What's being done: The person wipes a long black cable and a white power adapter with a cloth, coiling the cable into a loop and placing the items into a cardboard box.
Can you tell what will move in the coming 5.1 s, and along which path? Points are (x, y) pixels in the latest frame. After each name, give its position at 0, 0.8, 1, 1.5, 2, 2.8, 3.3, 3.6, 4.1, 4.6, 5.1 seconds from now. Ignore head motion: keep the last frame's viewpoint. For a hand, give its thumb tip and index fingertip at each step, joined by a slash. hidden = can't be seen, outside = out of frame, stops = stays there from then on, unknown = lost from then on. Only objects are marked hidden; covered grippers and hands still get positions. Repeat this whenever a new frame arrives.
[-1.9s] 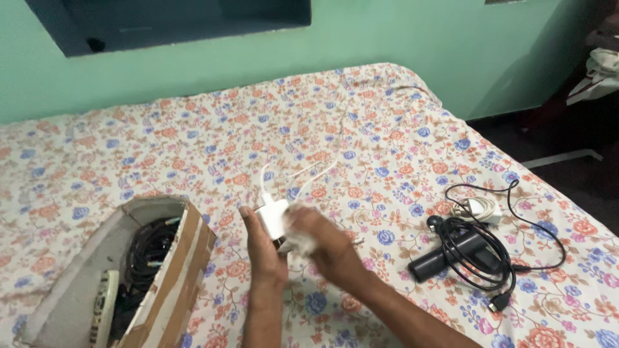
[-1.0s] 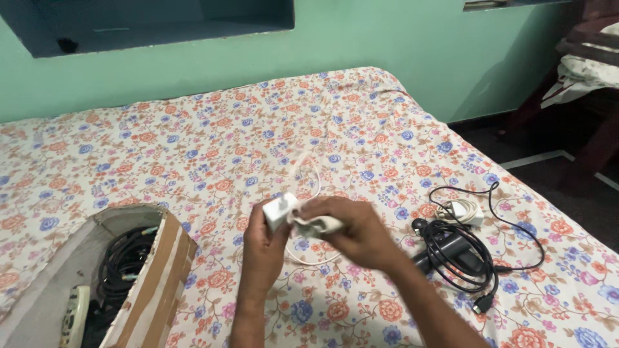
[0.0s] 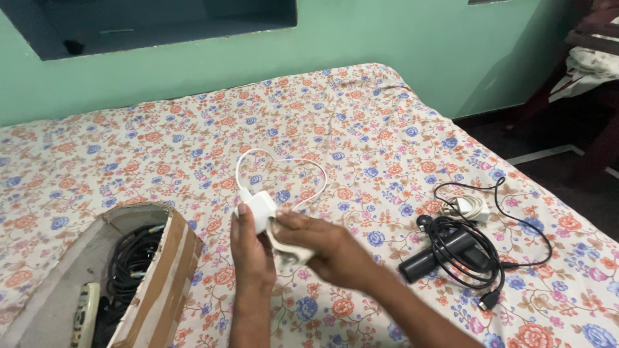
white power adapter with cable: (260, 212) (276, 213) (294, 224) (264, 223) (284, 218) (262, 216) (263, 215) (288, 231) (297, 230) (309, 233) (290, 223)
pale grey-green cloth: (288, 248) (339, 188) (307, 223) (297, 260) (332, 196) (267, 235) (271, 240) (295, 228) (306, 221) (323, 216) (317, 217)
left hand: (239, 206)/(256, 198) (249, 208)/(270, 196) (274, 210)/(293, 203) (233, 213)/(270, 207) (254, 216)/(283, 199) (244, 218)/(266, 204) (245, 211)/(283, 197) (255, 218)/(291, 207) (266, 214)/(301, 214) (275, 218)/(300, 208) (259, 216)/(291, 205)
right hand: (293, 250)/(275, 237) (336, 206)/(332, 189) (311, 225)/(297, 198) (311, 261)/(287, 242) (324, 201)/(320, 187) (294, 251)/(262, 230) (278, 247)/(268, 234) (299, 230)/(284, 212) (312, 226)/(293, 205) (318, 223)/(303, 205) (315, 224)/(301, 204)

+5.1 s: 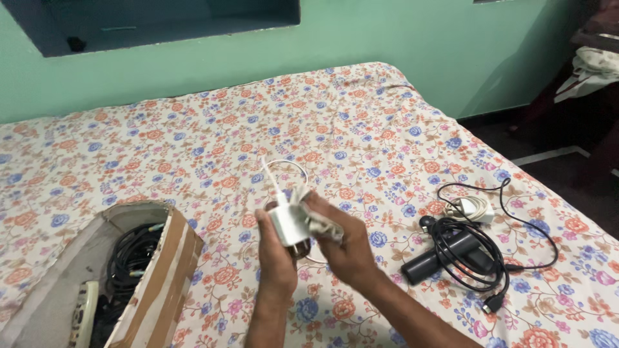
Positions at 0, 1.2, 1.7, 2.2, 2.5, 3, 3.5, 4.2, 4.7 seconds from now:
white power adapter with cable: (289, 224) (283, 226) (308, 235) (290, 228) (267, 214) (297, 237) (271, 223) (281, 229) (269, 229)
pale grey-green cloth: (316, 218) (307, 231) (309, 225) (320, 217) (281, 250) (306, 226) (330, 202) (310, 230) (308, 244)
left hand: (258, 217)/(291, 207) (265, 211)/(285, 202) (295, 218)/(281, 185) (259, 218)/(280, 195) (241, 217)/(260, 202) (271, 213)/(290, 204) (236, 208)/(268, 207) (256, 212)/(284, 216) (240, 213)/(265, 217)
right hand: (314, 226)/(300, 206) (308, 234)/(294, 207) (315, 228)/(300, 213) (311, 225)/(308, 203) (293, 251)/(273, 230) (309, 234)/(290, 206) (331, 214)/(321, 187) (305, 233)/(288, 224) (324, 250)/(292, 243)

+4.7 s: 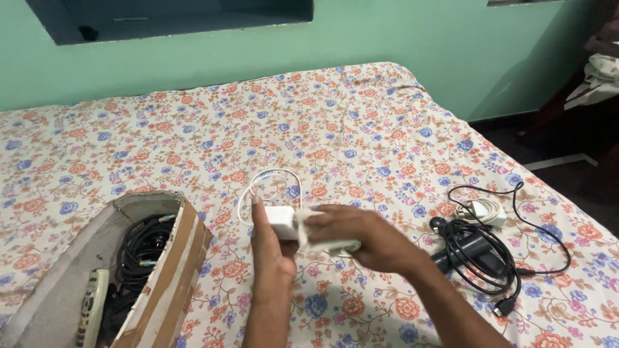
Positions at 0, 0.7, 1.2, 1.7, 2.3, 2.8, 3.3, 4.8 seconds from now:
white power adapter with cable: (281, 221) (303, 246) (288, 228) (276, 221) (266, 221) (304, 242) (288, 223) (285, 207)
pale grey-green cloth: (322, 237) (315, 237) (348, 234) (335, 272) (323, 267) (320, 238) (326, 224) (289, 248)
left hand: (254, 203)/(277, 209) (284, 205)/(305, 203) (266, 200)/(282, 206) (246, 199)/(269, 203) (232, 205)/(253, 203) (274, 203)/(281, 182) (251, 204)/(275, 204) (260, 211)/(294, 199)
right hand: (337, 244)/(307, 235) (305, 248)/(289, 212) (337, 244)/(313, 227) (333, 263)/(302, 247) (323, 256)/(294, 243) (311, 245)/(300, 224) (314, 231)/(309, 196) (298, 241)/(285, 219)

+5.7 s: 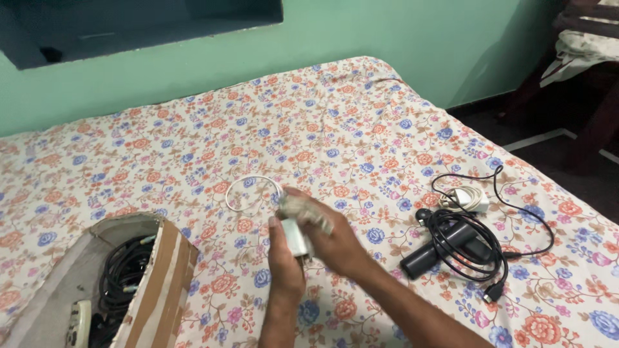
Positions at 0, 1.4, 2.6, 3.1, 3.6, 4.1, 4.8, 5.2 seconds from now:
white power adapter with cable: (293, 237) (298, 218) (270, 221) (255, 225) (292, 233) (260, 219) (256, 218) (277, 231)
pale grey-green cloth: (304, 212) (319, 221) (282, 250) (269, 271) (303, 231) (294, 248) (270, 264) (292, 250)
left hand: (268, 223)/(294, 206) (280, 215)/(292, 212) (247, 216)/(270, 212) (226, 222)/(253, 216) (272, 216)/(290, 212) (225, 222)/(258, 207) (227, 219)/(263, 199) (257, 210)/(288, 204)
right hand: (297, 217)/(285, 197) (304, 226)/(303, 208) (288, 250)/(272, 230) (277, 275)/(258, 258) (299, 220)/(285, 193) (288, 258)/(275, 224) (278, 271)/(259, 245) (294, 250)/(282, 217)

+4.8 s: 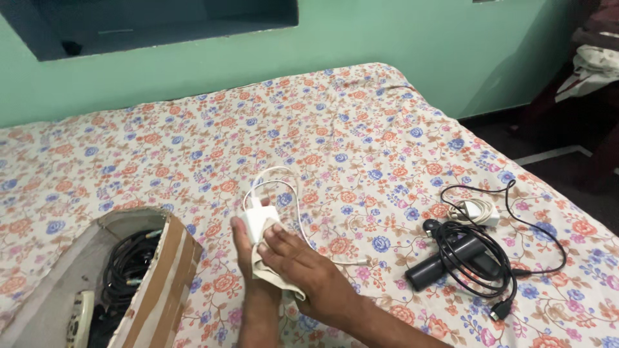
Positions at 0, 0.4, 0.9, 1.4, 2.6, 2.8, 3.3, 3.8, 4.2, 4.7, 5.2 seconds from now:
white power adapter with cable: (261, 222) (281, 237) (298, 242) (294, 233) (283, 250) (252, 227) (272, 223) (286, 236) (279, 229) (272, 232) (284, 230)
pale grey-green cloth: (273, 270) (296, 257) (325, 231) (327, 233) (285, 249) (282, 272) (266, 272) (303, 231) (302, 237) stops
left hand: (233, 222)/(269, 204) (263, 215)/(294, 210) (273, 229)/(284, 194) (277, 223)/(272, 193) (262, 225)/(285, 213) (222, 226)/(255, 213) (246, 220)/(282, 217) (256, 228)/(288, 221) (253, 229)/(283, 220) (246, 231)/(275, 216) (290, 225)/(289, 206)
right hand: (280, 278)/(263, 251) (299, 257)/(288, 223) (306, 248)/(304, 233) (305, 247)/(311, 232) (283, 253)/(269, 226) (281, 266)/(267, 242) (269, 264)/(260, 248) (301, 232)/(286, 215) (294, 240)/(285, 216) (293, 246)/(292, 217) (308, 247)/(293, 211)

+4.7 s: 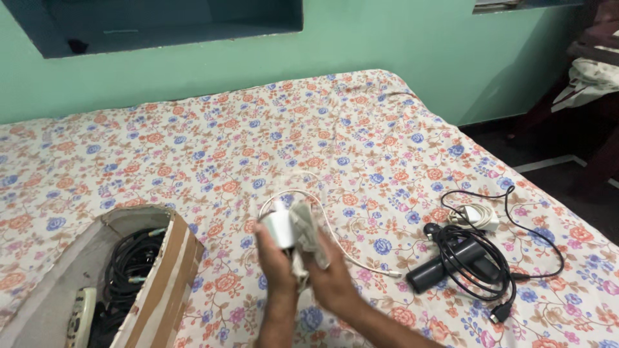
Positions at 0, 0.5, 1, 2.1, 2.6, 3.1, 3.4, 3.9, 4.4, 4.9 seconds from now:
white power adapter with cable: (280, 229) (293, 227) (277, 225) (313, 273) (274, 265) (258, 260) (249, 257) (253, 259) (257, 261) (261, 263)
pale grey-green cloth: (307, 236) (308, 235) (378, 188) (340, 211) (342, 215) (288, 230) (347, 203) (303, 240) (378, 183) (366, 202)
left hand: (254, 227)/(282, 213) (299, 221)/(297, 204) (285, 225)/(277, 204) (319, 235)/(327, 242) (279, 228)/(285, 228) (281, 232)/(284, 232) (248, 216)/(254, 217) (288, 233)/(293, 230) (276, 228)/(279, 228) (261, 221)/(265, 224)
right hand: (302, 243)/(300, 214) (317, 243)/(304, 207) (364, 207)/(368, 158) (335, 216)/(333, 192) (333, 217)/(329, 213) (295, 240)/(276, 207) (338, 201)/(336, 198) (295, 244)/(292, 223) (364, 185)/(374, 141) (355, 202)/(357, 179)

